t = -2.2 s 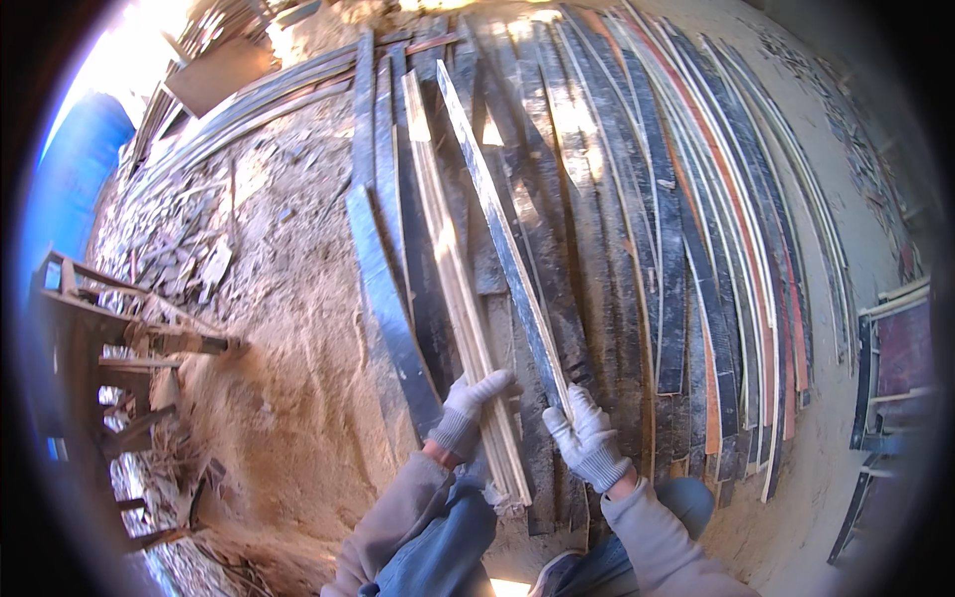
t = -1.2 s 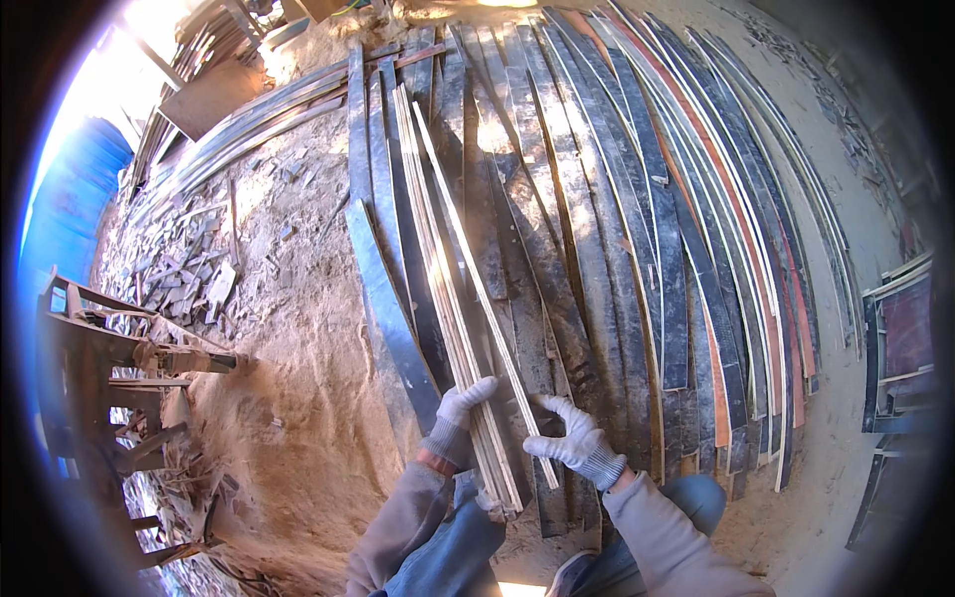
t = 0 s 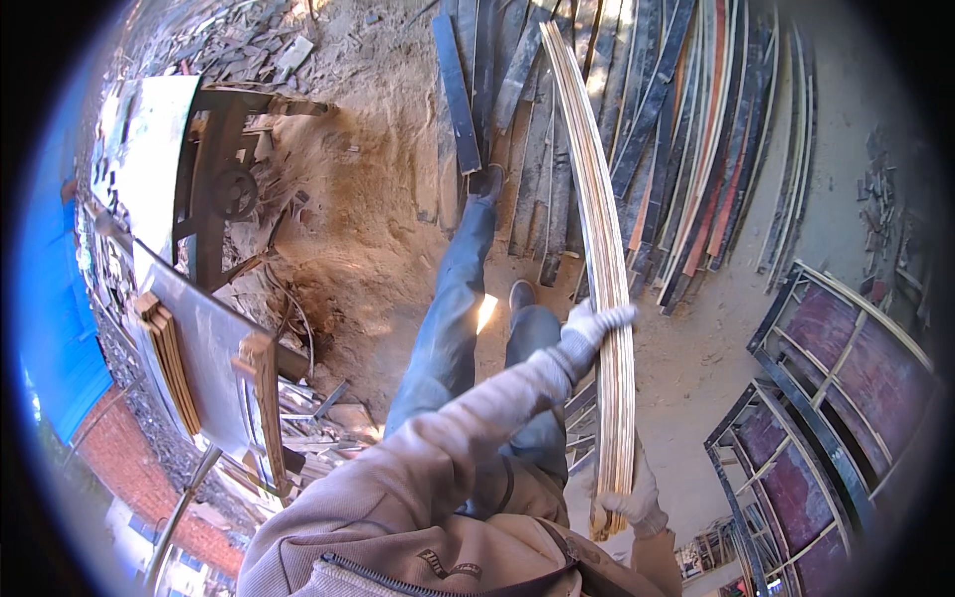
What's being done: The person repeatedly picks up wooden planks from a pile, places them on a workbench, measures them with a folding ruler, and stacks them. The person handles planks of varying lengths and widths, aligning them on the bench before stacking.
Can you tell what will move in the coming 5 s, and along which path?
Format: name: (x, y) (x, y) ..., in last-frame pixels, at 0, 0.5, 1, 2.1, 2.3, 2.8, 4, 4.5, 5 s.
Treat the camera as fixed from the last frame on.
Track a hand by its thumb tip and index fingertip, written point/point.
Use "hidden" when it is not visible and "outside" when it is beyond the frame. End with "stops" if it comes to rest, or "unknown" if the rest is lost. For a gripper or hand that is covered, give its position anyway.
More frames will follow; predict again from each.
bundle of long plywood strips: (606, 269) (316, 334) (212, 449) (228, 386) (224, 389) (237, 378) (215, 396) (187, 373) (155, 342)
sliding saw table with ruler fence: (201, 358) (201, 358) (201, 358) (201, 358) (201, 358) (201, 358) (195, 345) (171, 325) (146, 301)
left hand: (632, 309)/(623, 303) (488, 517)/(446, 440) (206, 429)/(213, 414) (247, 384)/(212, 368) (250, 387)/(216, 370) (237, 401)/(219, 383) (238, 383)/(213, 374) (209, 363)/(192, 352) (173, 335)/(158, 328)
right hand: (597, 495)/(621, 428) (608, 533)/(634, 477) (267, 416)/(222, 399) (245, 301)/(230, 248) (230, 300)/(226, 264) (216, 207)/(237, 196) (216, 330)/(209, 323) (179, 315)/(167, 309) (152, 288)/(145, 281)

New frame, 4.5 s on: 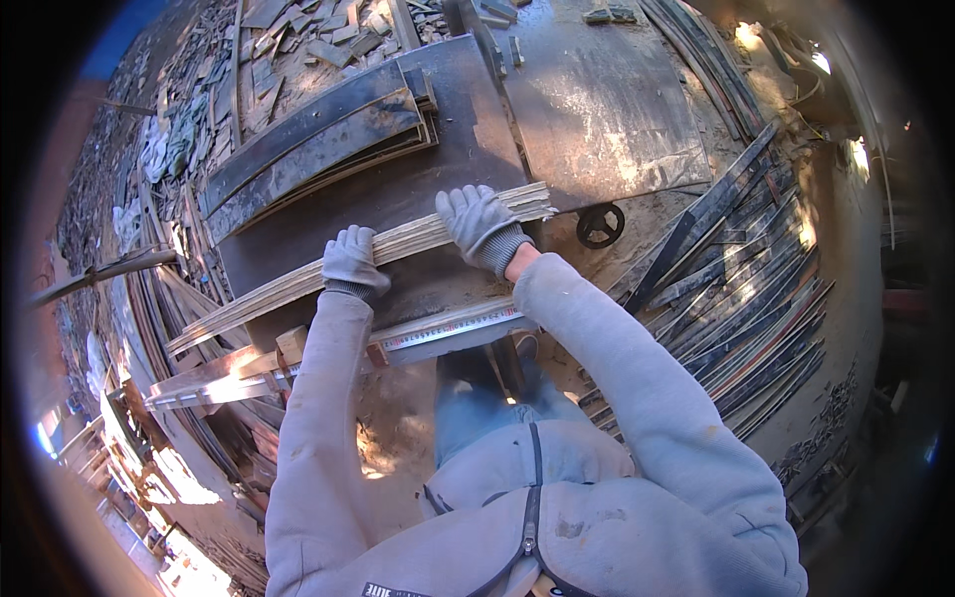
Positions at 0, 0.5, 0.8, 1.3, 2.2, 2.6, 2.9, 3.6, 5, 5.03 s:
bundle of long plywood strips: (355, 260) (335, 171) (327, 145) (328, 138) (328, 130) (329, 125) (328, 120) (318, 115) (359, 313) (357, 313)
sliding saw table with ruler fence: (380, 187) (365, 119) (354, 103) (359, 95) (354, 91) (354, 87) (353, 82) (346, 73) (390, 253) (386, 250)
left hand: (379, 272)/(371, 240) (355, 189)/(346, 159) (344, 162)/(340, 134) (351, 155)/(337, 126) (352, 150)/(334, 119) (347, 145)/(333, 114) (352, 142)/(332, 112) (353, 128)/(335, 102) (407, 311)/(401, 283) (409, 311)/(403, 283)
right hand: (456, 224)/(446, 197) (433, 141)/(428, 122) (424, 114)/(422, 98) (422, 107)/(421, 90) (421, 105)/(418, 85) (420, 99)/(418, 83) (418, 96)/(416, 80) (417, 90)/(418, 68) (603, 281)/(620, 273) (621, 274)/(643, 256)

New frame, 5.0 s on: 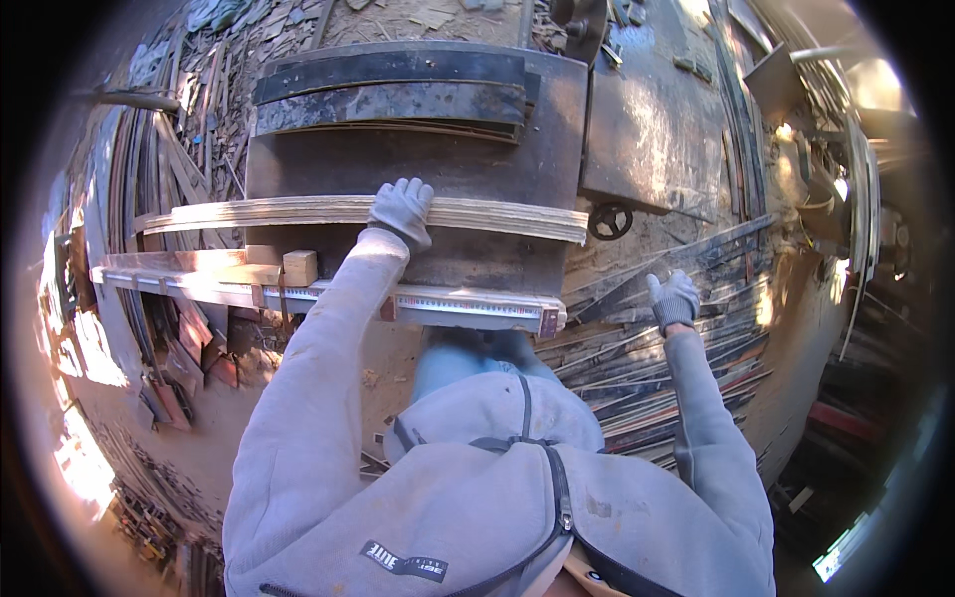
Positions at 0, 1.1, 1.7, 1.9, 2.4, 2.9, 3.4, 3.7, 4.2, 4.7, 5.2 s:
bundle of long plywood strips: (367, 210) (408, 210) (765, 68) (601, 228) (572, 245) (537, 255) (528, 263) (535, 262) (562, 262) (565, 246) (571, 238)
sliding saw table with ruler fence: (421, 164) (419, 155) (419, 155) (419, 155) (419, 155) (419, 155) (419, 155) (419, 155) (438, 150) (439, 136) (436, 120)
left hand: (418, 228)/(423, 200) (410, 226)/(457, 203) (638, 188)/(587, 117) (609, 268)/(570, 217) (586, 272)/(557, 245) (477, 255)/(466, 225) (478, 267)/(466, 225) (485, 258)/(473, 231) (478, 253)/(474, 220) (478, 232)/(474, 212) (480, 223)/(471, 206)
right hand: (617, 269)/(640, 262) (576, 323)/(585, 289) (827, 204)/(899, 174) (755, 245)/(756, 216) (677, 280)/(681, 246) (663, 282)/(663, 246) (656, 290)/(655, 254) (655, 288)/(654, 250) (664, 283)/(662, 255) (666, 273)/(665, 244) (664, 266)/(664, 235)

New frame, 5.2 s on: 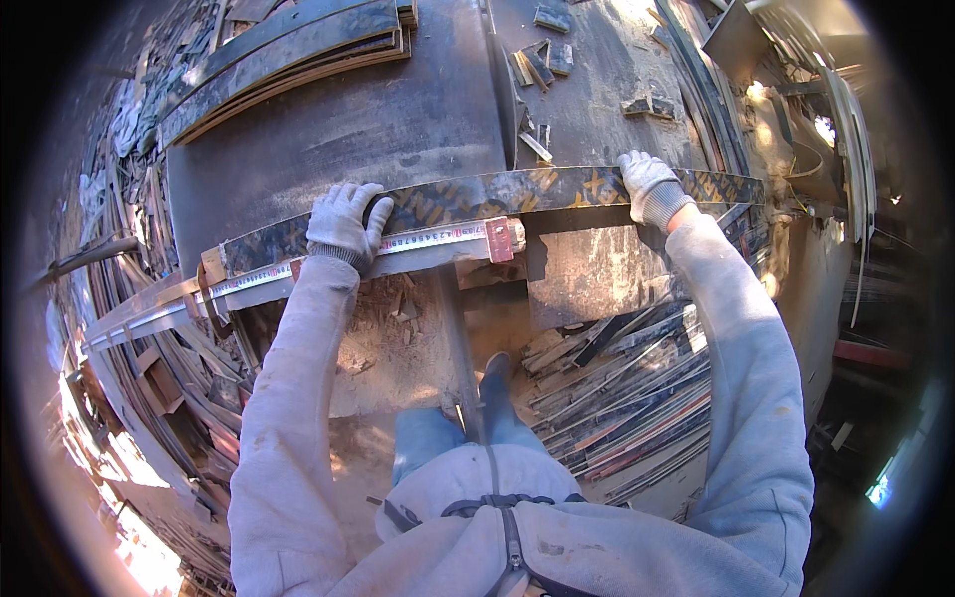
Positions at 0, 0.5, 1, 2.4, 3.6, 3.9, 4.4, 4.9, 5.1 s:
bundle of long plywood strips: (507, 194) (496, 194) (488, 190) (422, 456) (344, 352) (343, 362) (357, 371) stops
sliding saw table with ruler fence: (336, 119) (333, 125) (334, 115) (383, 326) stops
stack of cut black plywood strips with yellow lettering: hidden hidden hidden (645, 405) (626, 421) (584, 422) (498, 434) (499, 432) (491, 442)
left hand: (386, 204)/(376, 190) (381, 198)/(375, 189) (383, 190)/(376, 182) (468, 446)/(450, 406) (369, 347)/(343, 348) (329, 350)/(337, 339) (338, 409)/(340, 404) (341, 411)/(344, 406) (349, 425)/(347, 420)
right hand: (638, 202)/(626, 166) (639, 197)/(629, 164) (640, 189)/(628, 156) (646, 413)/(654, 394) (631, 435)/(645, 410) (586, 431)/(586, 409) (523, 448)/(507, 416) (590, 423)/(587, 406) (589, 426)/(586, 407)

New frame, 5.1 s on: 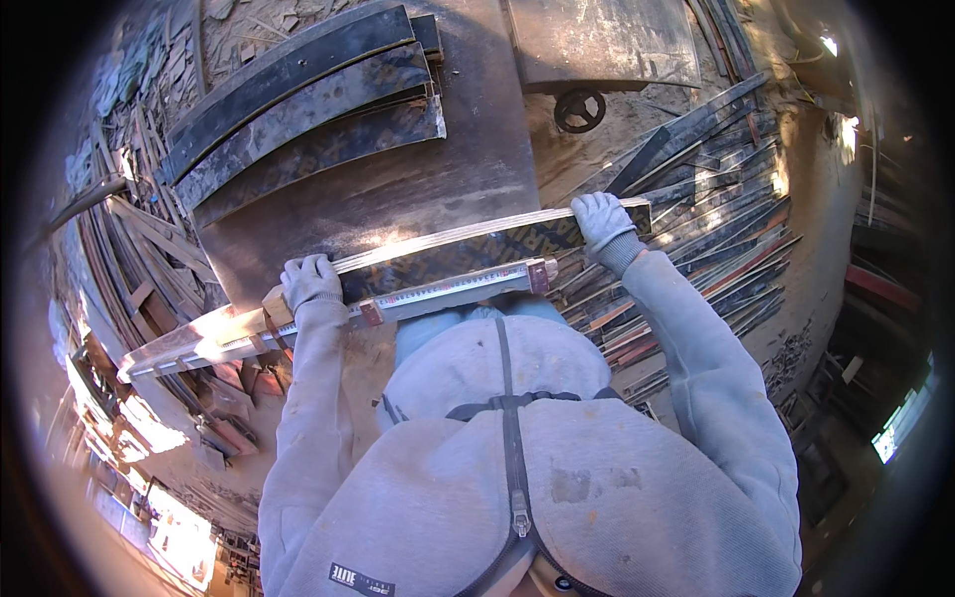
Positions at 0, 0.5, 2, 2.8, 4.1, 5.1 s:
sliding saw table with ruler fence: (366, 167) (366, 167) (366, 167) (356, 128) (362, 131) (496, 240)
stack of cut black plywood strips with yellow lettering: (477, 251) (467, 249) (462, 247) (490, 238) (460, 236) (538, 339)
bunch of short plywood offcuts: hidden hidden hidden hidden (607, 154) (671, 308)
left hand: (327, 257)/(327, 255) (449, 260)/(436, 235) (467, 274)/(454, 232) (470, 226)/(454, 204) (465, 199)/(445, 183) (661, 262)/(660, 226)
right hand: (586, 233)/(578, 208) (568, 248)/(564, 213) (578, 231)/(615, 198) (613, 194)/(606, 172) (615, 166)/(611, 142) (691, 333)/(642, 343)

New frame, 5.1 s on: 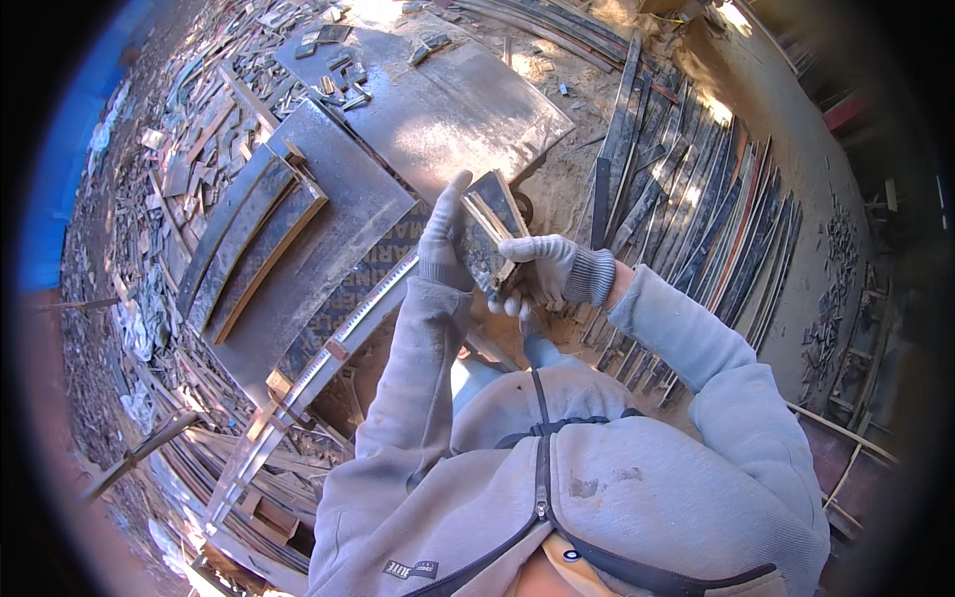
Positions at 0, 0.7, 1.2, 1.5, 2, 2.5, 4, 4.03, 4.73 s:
sliding saw table with ruler fence: (313, 246) (313, 246) (211, 160) (209, 168) (225, 177) (225, 177) (225, 177) (225, 177) hidden
stack of cut black plywood strips with yellow lettering: (351, 291) (278, 217) (257, 194) (251, 196) (243, 192) (196, 175) (226, 161) (226, 161) hidden
left hand: (444, 200)/(461, 183) (377, 232)/(352, 220) (258, 204)/(237, 189) (261, 208)/(246, 195) (259, 222)/(242, 192) (206, 198)/(191, 172) (424, 293)/(415, 272) (421, 292)/(414, 268) (441, 256)/(436, 230)
right hand: (507, 232)/(492, 276) (615, 261)/(606, 256) (605, 107)/(596, 107) (337, 124)/(352, 120) (311, 125)/(318, 118) (250, 121)/(263, 113) (440, 400)/(459, 407) (442, 406)/(465, 415) (479, 199)/(510, 189)

